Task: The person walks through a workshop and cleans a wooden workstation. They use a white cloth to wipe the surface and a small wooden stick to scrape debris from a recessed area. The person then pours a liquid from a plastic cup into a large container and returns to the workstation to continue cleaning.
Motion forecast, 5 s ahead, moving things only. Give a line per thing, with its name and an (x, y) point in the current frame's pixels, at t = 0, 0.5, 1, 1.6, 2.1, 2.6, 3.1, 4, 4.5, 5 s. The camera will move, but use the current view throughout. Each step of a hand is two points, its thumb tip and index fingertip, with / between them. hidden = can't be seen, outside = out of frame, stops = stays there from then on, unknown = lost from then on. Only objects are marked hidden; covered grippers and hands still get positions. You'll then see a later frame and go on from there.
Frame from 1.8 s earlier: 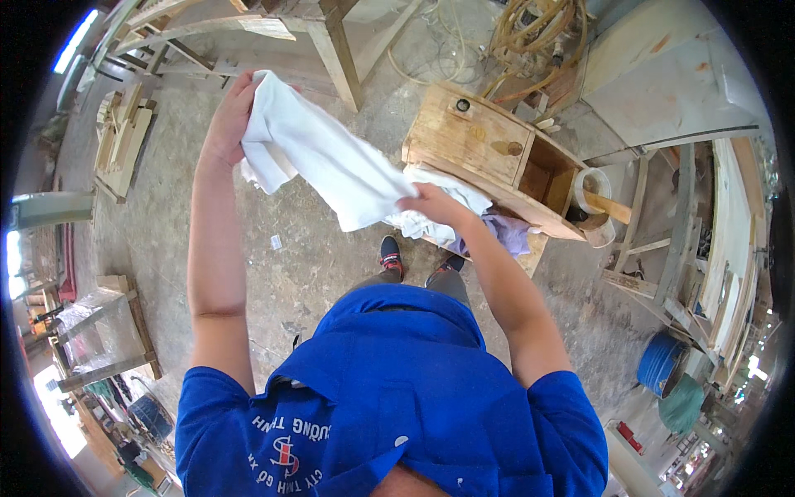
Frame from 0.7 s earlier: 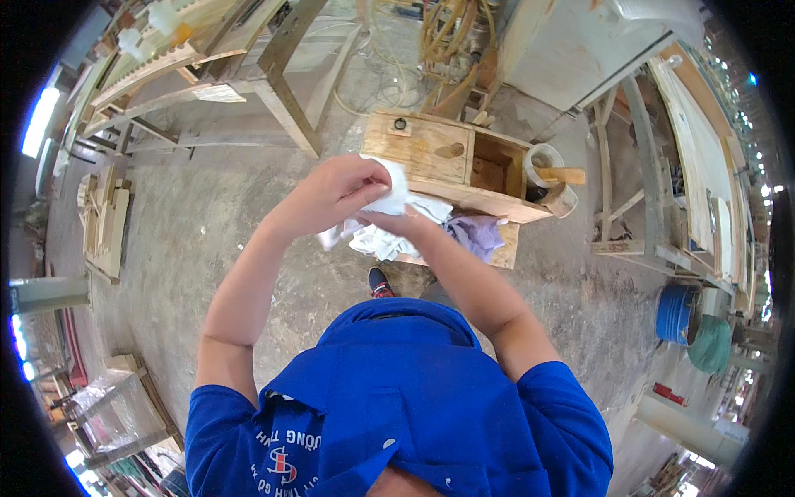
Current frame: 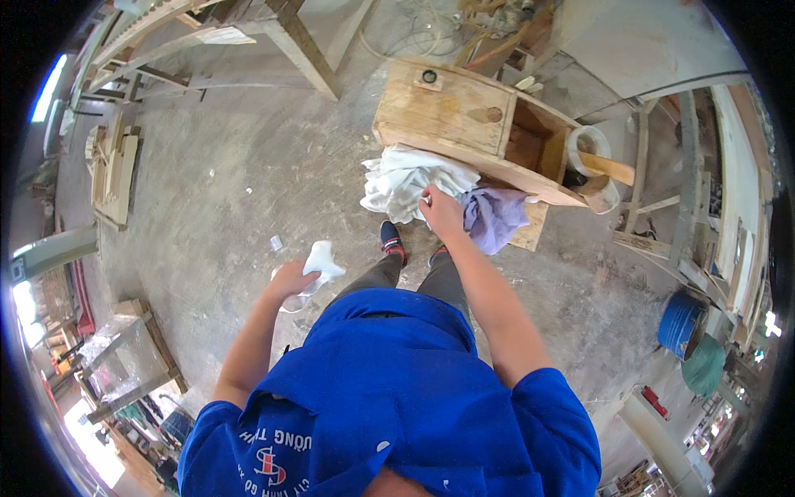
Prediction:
long white cloth: (313, 268) (316, 281) (328, 274) (452, 152) (443, 176) (443, 176) hidden hidden hidden hidden
white wiping rag: (412, 193) (406, 194) (417, 219) (493, 262) (513, 290) (575, 253) (556, 208) (559, 133) (542, 127) (545, 130)
thin wooden stick: hidden hidden hidden hidden hidden (593, 163) (573, 155) (575, 163) (567, 162) (562, 163)
left hand: (318, 276)/(312, 268) (317, 286)/(317, 283) (327, 284)/(327, 277) (413, 193)/(431, 174) (425, 198)/(429, 183) (596, 158)/(577, 156) (562, 161)/(542, 157) (574, 167)/(552, 168) (567, 166)/(542, 167) (558, 169)/(534, 171)
right hand: (423, 202)/(426, 195) (413, 188)/(419, 178) (428, 231)/(427, 228) (521, 250)/(507, 242) (522, 291)/(521, 282) (584, 269)/(572, 253) (557, 199)/(549, 192) (571, 139)/(555, 132) (558, 132)/(542, 128) (561, 132)/(553, 121)

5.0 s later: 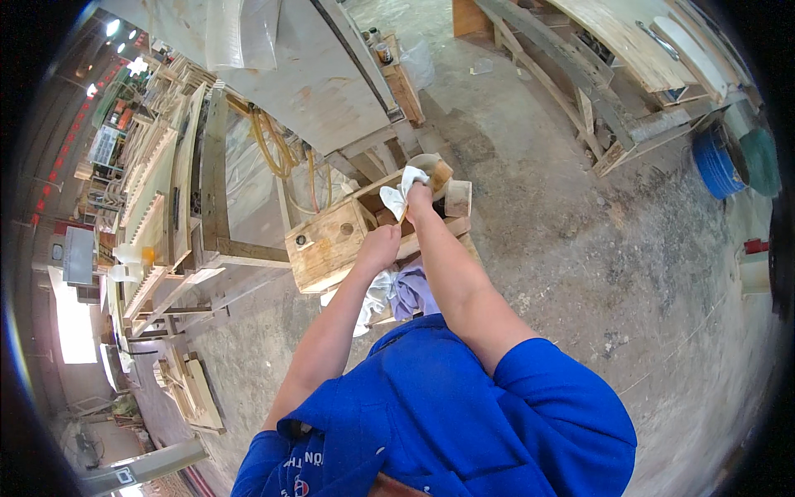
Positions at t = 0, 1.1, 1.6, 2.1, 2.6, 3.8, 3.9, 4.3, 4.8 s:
white wiping rag: (402, 191) (408, 201) (420, 212) (413, 200) (417, 199) (429, 208) (426, 212) (432, 208) (421, 207)
thin wooden stick: (402, 216) (400, 225) (401, 210) (402, 198) (400, 212) (336, 239) (335, 241) (345, 244) hidden
thin wooden stick: hidden (388, 177) (420, 164) (403, 194) (403, 207) (329, 243) (328, 244) (334, 234) hidden
flat wooden paddle: (440, 175) (440, 175) (440, 175) (440, 175) (440, 175) (440, 175) (440, 175) (440, 175) (420, 133)
left hand: (396, 226)/(391, 240) (395, 236)/(389, 241) (408, 166)/(399, 166) (404, 210)/(395, 223) (401, 231)/(390, 246) (347, 267)/(347, 274) (346, 267)/(343, 275) (355, 255)/(341, 246) (430, 151)/(431, 147)
right hand: (413, 180)/(404, 178) (444, 173)/(432, 176) (421, 214)/(413, 214) (416, 192)/(405, 194) (423, 187)/(410, 191) (439, 191)/(427, 190) (436, 195)/(424, 195) (443, 197)/(430, 195) (428, 198)/(416, 194)

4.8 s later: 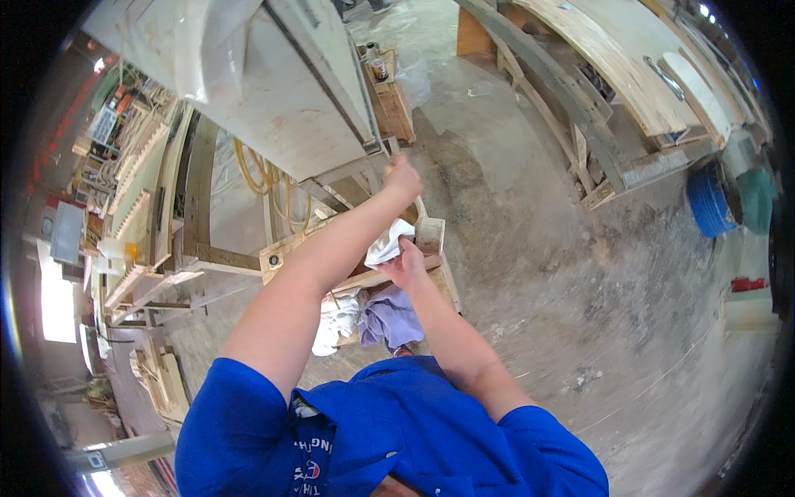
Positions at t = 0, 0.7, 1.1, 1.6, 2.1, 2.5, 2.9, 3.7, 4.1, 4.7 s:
white wiping rag: (389, 244) (392, 221) (403, 212) (404, 215) (398, 214) (397, 213) (398, 215) (417, 213) (408, 217) (409, 229)
flat wooden paddle: (395, 168) (394, 227) (387, 239) (384, 227) (374, 251) (367, 253) (363, 263) (352, 257) (295, 284) (293, 287)
left hand: (402, 188)/(404, 183) (375, 249)/(368, 235) (377, 263)/(370, 245) (366, 251)/(366, 255) (374, 260)/(380, 268) (364, 257)/(374, 268) (362, 273)/(370, 282) (342, 292)/(346, 297) (302, 312)/(291, 304) (338, 294)/(322, 280)
right hand: (397, 235)/(385, 229) (390, 216)/(381, 216) (407, 206)/(400, 209) (402, 205)/(387, 209) (399, 205)/(393, 206) (381, 204)/(384, 206) (387, 203)/(388, 207) (414, 190)/(423, 197) (416, 191)/(417, 183) (399, 234)/(394, 184)

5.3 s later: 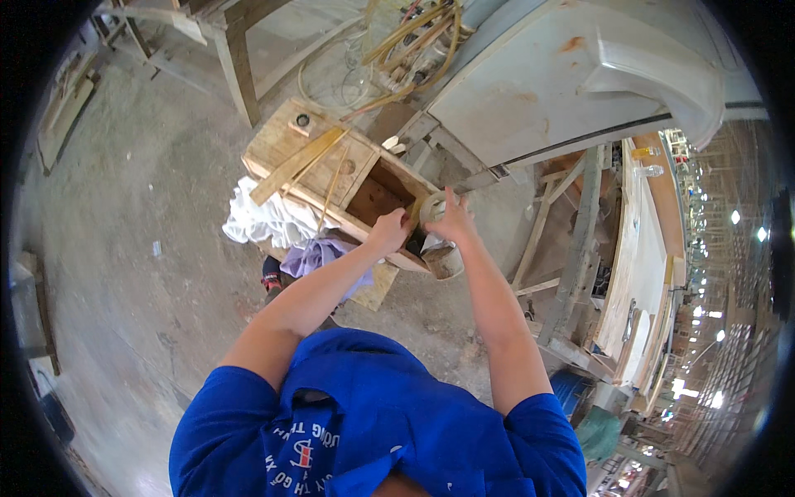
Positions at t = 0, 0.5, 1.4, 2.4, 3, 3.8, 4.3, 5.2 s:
white wiping rag: (437, 221) (443, 219) (218, 223) hidden hidden hidden hidden hidden
glue-stained plastic cup: (434, 211) (438, 210) (228, 216) hidden hidden hidden hidden hidden
clear plastic cup: (421, 216) (427, 216) (223, 230) (35, 214) hidden hidden hidden hidden
left hand: (409, 220)/(405, 218) (427, 219)/(421, 223) (263, 252)/(216, 199) (30, 229)/(36, 219) unknown
right hand: (426, 228)/(449, 185) (437, 225)/(452, 184) (240, 246)/(206, 174) unknown

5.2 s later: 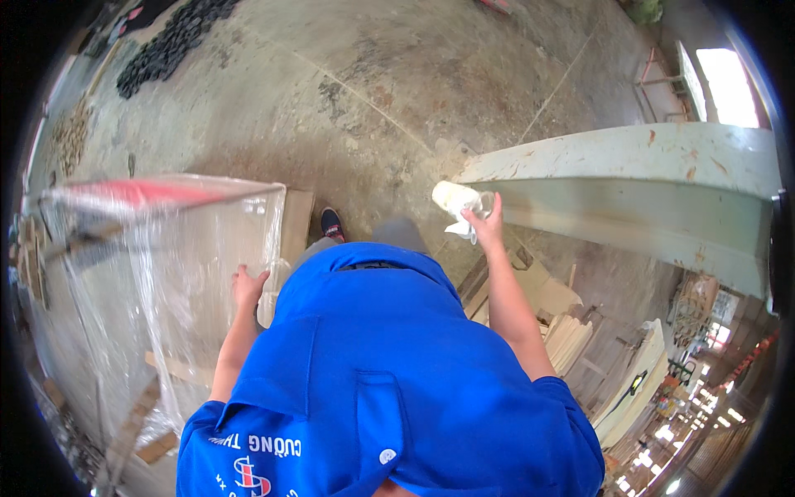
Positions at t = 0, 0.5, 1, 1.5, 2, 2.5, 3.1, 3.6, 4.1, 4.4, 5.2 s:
white wiping rag: (463, 210) (484, 68) (547, 41) (579, 62) (609, 50) (623, 49) (648, 43) (645, 42) (653, 31) (651, 29) (657, 22)
glue-stained plastic cup: (457, 200) (481, 64) (544, 40) (578, 62) (608, 49) (623, 48) (648, 42) (645, 42) (652, 30) (651, 28) (656, 21)
clear plastic cup: (276, 276) (314, 111) outside outside outside outside outside outside outside outside outside
left hand: (266, 273)/(242, 265) (312, 106)/(284, 101) outside outside outside outside outside outside outside outside outside
right hand: (460, 210)/(494, 190) (485, 74)/(495, 69) (549, 44)/(548, 47) (582, 62)/(580, 64) (608, 51)/(613, 52) (624, 49)/(624, 49) (648, 43)/(648, 43) (644, 40)/(644, 41) (653, 31)/(654, 31) (652, 29)/(652, 29) (657, 22)/(657, 22)

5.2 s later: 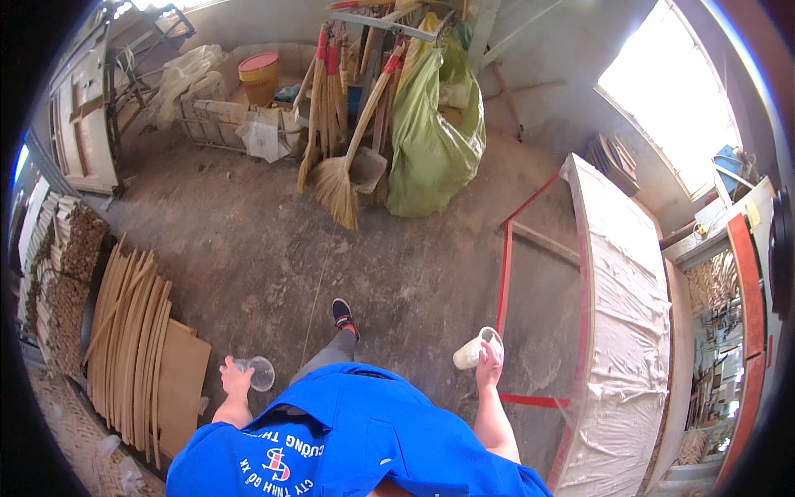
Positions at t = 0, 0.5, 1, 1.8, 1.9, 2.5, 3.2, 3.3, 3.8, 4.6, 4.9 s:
white wiping rag: (481, 348) (498, 178) hidden hidden hidden hidden hidden hidden hidden hidden hidden
glue-stained plastic cup: (477, 349) (498, 180) hidden hidden hidden hidden hidden hidden hidden hidden hidden
clear plastic cup: (255, 373) (292, 183) (306, 199) (312, 201) (304, 201) (239, 157) (193, 108) (185, 112) (154, 121) (153, 125) (149, 134)
left hand: (253, 369)/(230, 355) (287, 188)/(268, 174) (302, 193)/(278, 197) (308, 199)/(284, 212) (302, 200)/(280, 215) (222, 160)/(226, 169) (175, 121)/(177, 128) (172, 119)/(175, 125) (148, 124)/(151, 129) (151, 125)/(156, 125) (147, 132)/(152, 133)
right hand: (481, 352)/(483, 343) (503, 176)/(500, 170) (460, 83)/(456, 86) (455, 79)/(456, 77) (455, 76)/(455, 74) (417, 163)/(421, 170) (198, 99)/(199, 103) (188, 103)/(190, 106) (160, 105)/(165, 108) (182, 97)/(190, 90) (187, 94)/(184, 92)

